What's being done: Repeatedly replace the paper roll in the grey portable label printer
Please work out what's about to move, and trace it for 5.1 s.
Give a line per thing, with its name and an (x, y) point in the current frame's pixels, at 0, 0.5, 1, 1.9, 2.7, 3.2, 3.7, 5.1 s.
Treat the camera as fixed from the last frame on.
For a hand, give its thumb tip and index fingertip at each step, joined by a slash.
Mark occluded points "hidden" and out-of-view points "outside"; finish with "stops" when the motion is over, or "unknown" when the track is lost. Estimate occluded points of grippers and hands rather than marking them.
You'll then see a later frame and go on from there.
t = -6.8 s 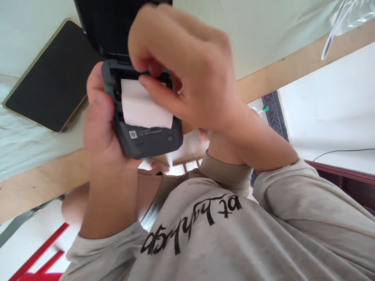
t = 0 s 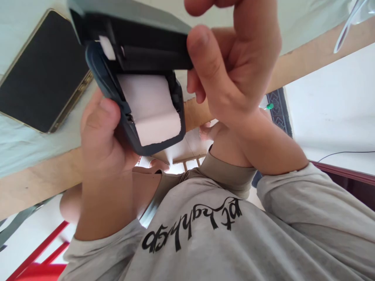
grey portable label printer: hidden (143, 93) (141, 94) (142, 94) (143, 94) (143, 95) (143, 102) hidden
white paper roll with narrow core: (244, 38) (244, 38) (244, 38) (244, 38) (242, 39) (232, 23) (136, 85) (145, 117)
white paper roll with wide black core: hidden (151, 111) (197, 54) (186, 63) stops

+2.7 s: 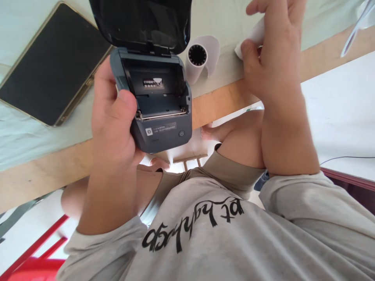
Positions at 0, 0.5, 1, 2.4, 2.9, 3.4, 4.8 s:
grey portable label printer: (152, 90) (152, 90) (153, 98) hidden (149, 88) (154, 101) (153, 99)
white paper roll with narrow core: (252, 39) (247, 21) (151, 79) (156, 112) (162, 117) (173, 132) (166, 128)
right hand: (251, 58)/(243, 14) outside (149, 64)/(138, 74) (156, 62)/(157, 82) unknown

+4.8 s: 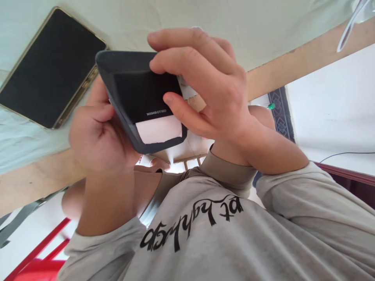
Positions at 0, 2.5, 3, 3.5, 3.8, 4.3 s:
grey portable label printer: (145, 100) hidden (143, 91) stops
white paper roll with narrow core: (159, 129) (281, 25) (242, 38) stops
white paper roll with wide black core: (190, 58) (190, 58) (190, 58) (187, 57) (189, 60) (197, 76)
right hand: (168, 94)/(145, 68) outside/(256, 10) (229, 61)/(237, 22) (178, 71)/(169, 25) (183, 66)/(167, 48) (194, 65)/(186, 51)

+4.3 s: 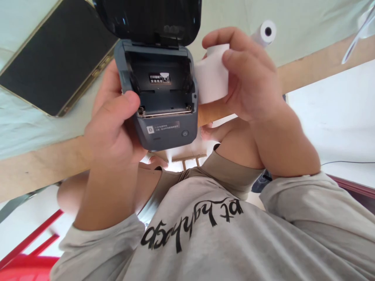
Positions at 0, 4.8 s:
grey portable label printer: (158, 84) (163, 95)
white paper roll with wide black core: (211, 74) (170, 129)
right hand: (214, 61)/(204, 47) (178, 98)/(160, 42)

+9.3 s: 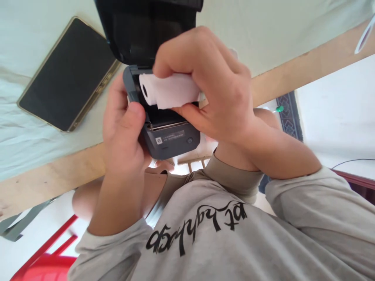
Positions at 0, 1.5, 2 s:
grey portable label printer: (161, 98) (164, 112) (163, 112)
white paper roll with narrow core: (169, 89) (179, 142) (175, 139)
right hand: (159, 81)/(153, 83) (199, 88)/(184, 70) (177, 118)/(162, 75)

